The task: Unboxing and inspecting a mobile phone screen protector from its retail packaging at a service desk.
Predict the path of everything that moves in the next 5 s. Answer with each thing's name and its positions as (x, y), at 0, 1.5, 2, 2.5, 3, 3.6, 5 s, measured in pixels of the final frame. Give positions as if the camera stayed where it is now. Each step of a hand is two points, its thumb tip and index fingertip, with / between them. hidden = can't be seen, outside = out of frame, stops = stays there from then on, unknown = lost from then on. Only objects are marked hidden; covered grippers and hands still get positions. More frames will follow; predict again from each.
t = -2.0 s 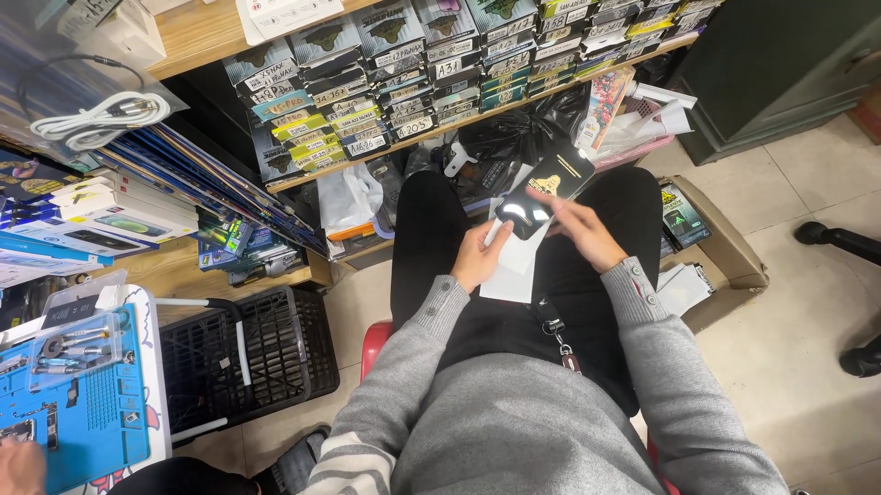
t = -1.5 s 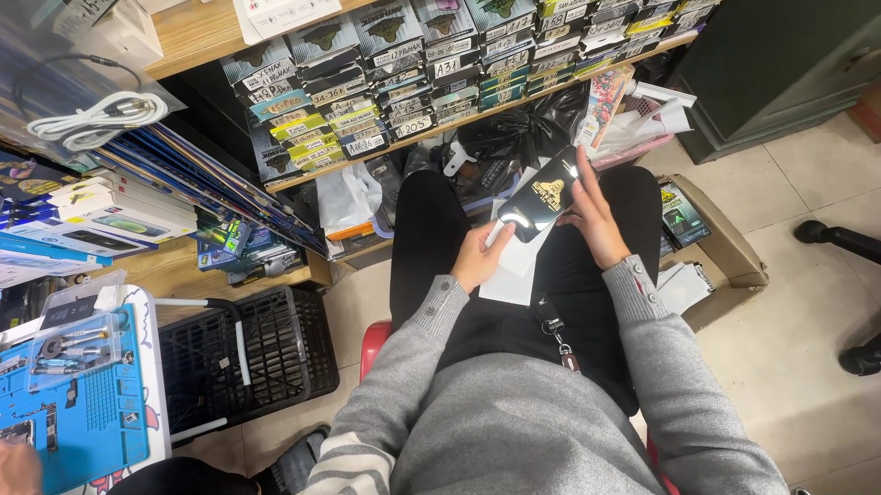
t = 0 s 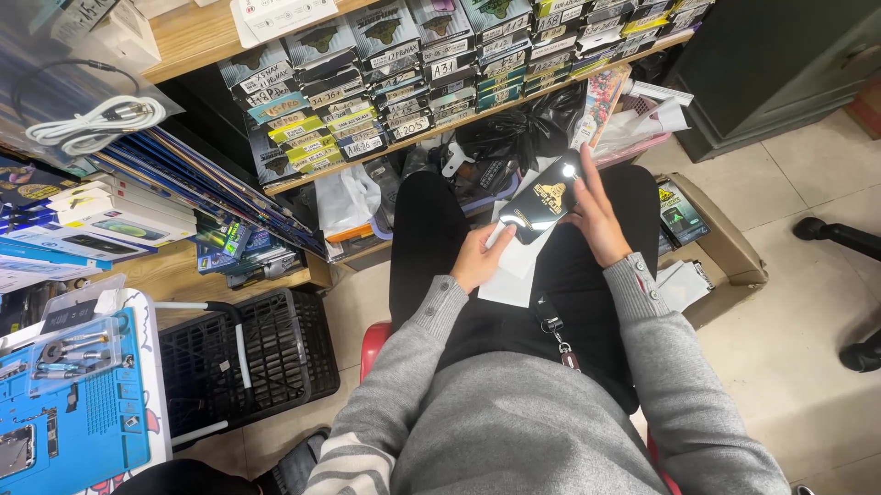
black screen protector with gold logo: (546, 197) (538, 188) (534, 183) (536, 188) (520, 171) (535, 182) (562, 173)
white paper sleeve: (526, 231) (516, 225) (513, 226) (517, 229) (504, 218) (517, 223) (524, 255)
left hand: (514, 226)/(512, 247) (510, 216)/(511, 240) (509, 217)/(512, 237) (512, 215)/(514, 238) (491, 215)/(500, 232) (510, 216)/(515, 230) (520, 230)/(520, 229)
right hand: (579, 178)/(584, 146) (543, 202)/(548, 163) (527, 221)/(511, 199) (567, 187)/(578, 151) (506, 245)/(491, 215) (546, 196)/(543, 201) (565, 189)/(562, 180)

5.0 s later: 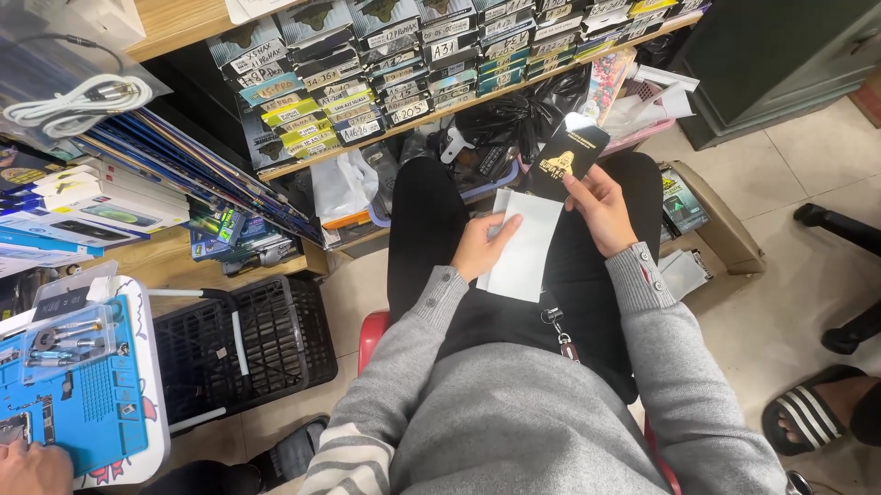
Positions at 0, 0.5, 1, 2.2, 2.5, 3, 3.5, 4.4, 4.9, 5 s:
black screen protector with gold logo: (564, 161) (555, 180) (546, 190) hidden hidden hidden hidden hidden hidden hidden
white paper sleeve: (524, 245) (525, 252) (523, 252) (531, 223) (557, 194) (712, 268) (682, 297) (700, 276) stops
white paper sleeve: hidden hidden hidden (505, 263) (511, 240) (515, 236) (523, 234) (513, 240) (526, 227) (528, 222)
left hand: (521, 219)/(521, 217) (529, 224)/(529, 221) (526, 221)/(528, 220) (523, 215)/(524, 211) (515, 207)/(518, 204) (516, 209)/(526, 211) (525, 212)/(535, 213) (518, 226)/(520, 208) (511, 215)/(509, 196) (518, 219)/(509, 200)
right hand: (568, 177)/(565, 168) (572, 175)/(593, 130) (565, 180)/(564, 153) (544, 194)/(548, 198) (555, 204)/(559, 198) (723, 257)/(733, 259) (682, 301)/(691, 304) (606, 163)/(602, 158) (551, 190)/(554, 181) (555, 187)/(556, 177)

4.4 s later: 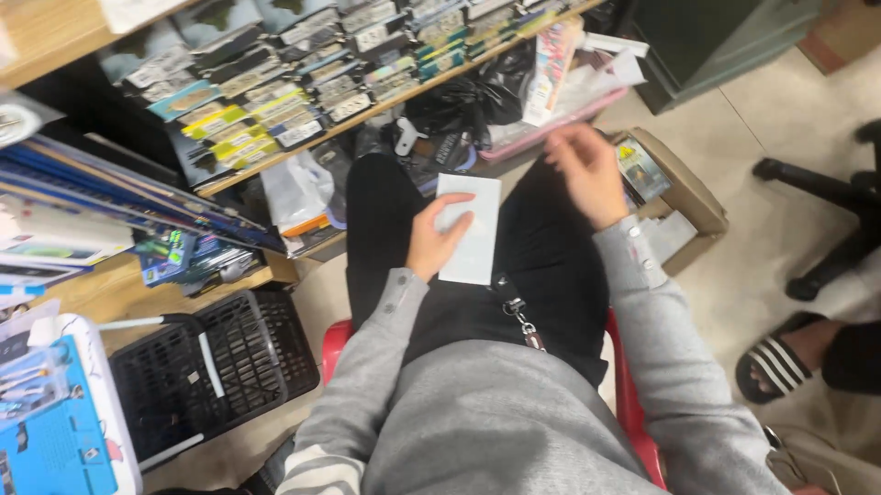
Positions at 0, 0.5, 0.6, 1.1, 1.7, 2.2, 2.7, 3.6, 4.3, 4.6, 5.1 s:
white paper sleeve: (468, 230) (480, 215) (482, 210) (483, 212) (489, 218) (485, 224) (486, 222) (475, 220) (453, 215) (458, 216) (470, 224)
black screen protector with gold logo: hidden hidden hidden hidden (517, 166) (500, 168) (560, 144) (489, 165) (458, 155) (464, 157) (488, 171)
white paper sleeve: hidden (448, 231) (449, 234) (456, 249) (458, 259) (459, 269) (459, 268) (457, 273) (450, 265) (453, 268) (454, 278)
left hand: (471, 215)/(472, 196) (461, 205)/(459, 185) (469, 208)/(459, 189) (478, 216)/(477, 226) (485, 221)/(482, 228) (483, 226)/(475, 252) (481, 221)/(469, 253) (472, 216)/(467, 241) (457, 200)/(463, 222) (460, 202)/(465, 222) (477, 211)/(473, 236)
right hand: (552, 140)/(548, 136) (502, 174)/(505, 164) (504, 170)/(506, 159) (510, 163)/(503, 166) (523, 151)/(520, 150) (494, 160)/(491, 169) (602, 126)/(584, 139) (536, 151)/(545, 111) (467, 219)/(449, 187) (476, 209)/(454, 195) (533, 154)/(509, 134)

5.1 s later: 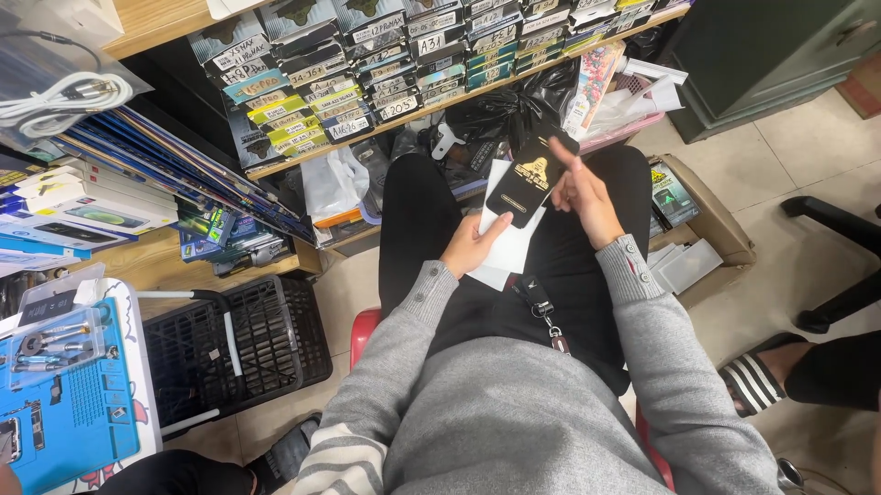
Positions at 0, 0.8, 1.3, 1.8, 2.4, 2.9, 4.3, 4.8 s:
right hand: (579, 161)/(554, 141) (522, 202)/(501, 186) (541, 180)/(510, 182) (575, 156)/(569, 128) (515, 213)/(496, 190) (541, 180)/(524, 186) (514, 214)/(493, 207) (570, 165)/(541, 165)

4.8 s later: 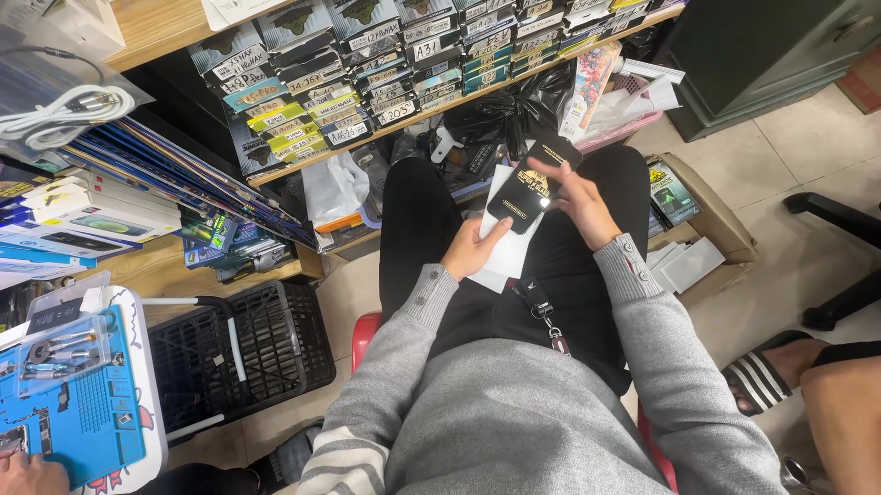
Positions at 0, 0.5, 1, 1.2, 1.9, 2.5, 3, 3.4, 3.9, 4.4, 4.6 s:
white paper sleeve: (512, 228) (511, 228) (497, 219) (498, 219) (505, 225) (500, 219) (493, 217) (496, 219) stops
black screen protector with gold logo: (533, 183) (531, 181) (515, 166) (516, 166) (529, 177) (519, 168) (508, 162) (516, 163) (526, 173) stops
left hand: (515, 221)/(507, 245) (515, 220)/(506, 244) (503, 210)/(500, 233) (499, 213)/(498, 235) (507, 219)/(499, 244) (511, 206)/(506, 235) (502, 201)/(501, 227) (503, 206)/(502, 231) (515, 210)/(508, 237) stops
right hand: (566, 166)/(538, 166) (569, 160)/(563, 131) (514, 215)/(497, 193) (514, 212)/(494, 203) (577, 160)/(571, 133) (550, 179)/(537, 155) (521, 210)/(503, 198) (535, 195)/(515, 210) (584, 155)/(556, 144) (566, 164)/(552, 136) (537, 182)/(521, 159)

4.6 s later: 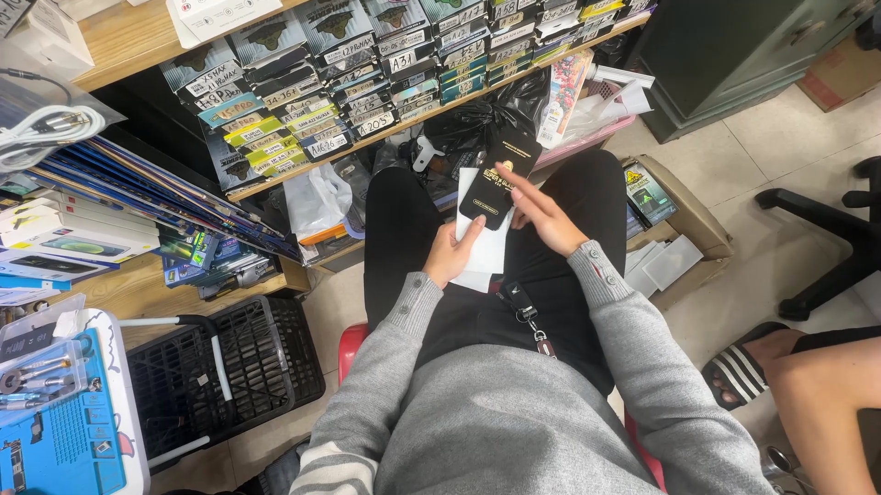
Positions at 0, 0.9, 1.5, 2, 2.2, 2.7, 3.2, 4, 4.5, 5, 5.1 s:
right hand: (514, 189)/(498, 166) (514, 195)/(489, 195) (558, 159)/(544, 138) (523, 178)/(514, 149) (504, 196)/(487, 171) (493, 209)/(467, 204) (534, 173)/(503, 166) (533, 173)/(522, 144) (487, 209)/(467, 191) (500, 203)/(489, 220) (504, 193)/(495, 218)

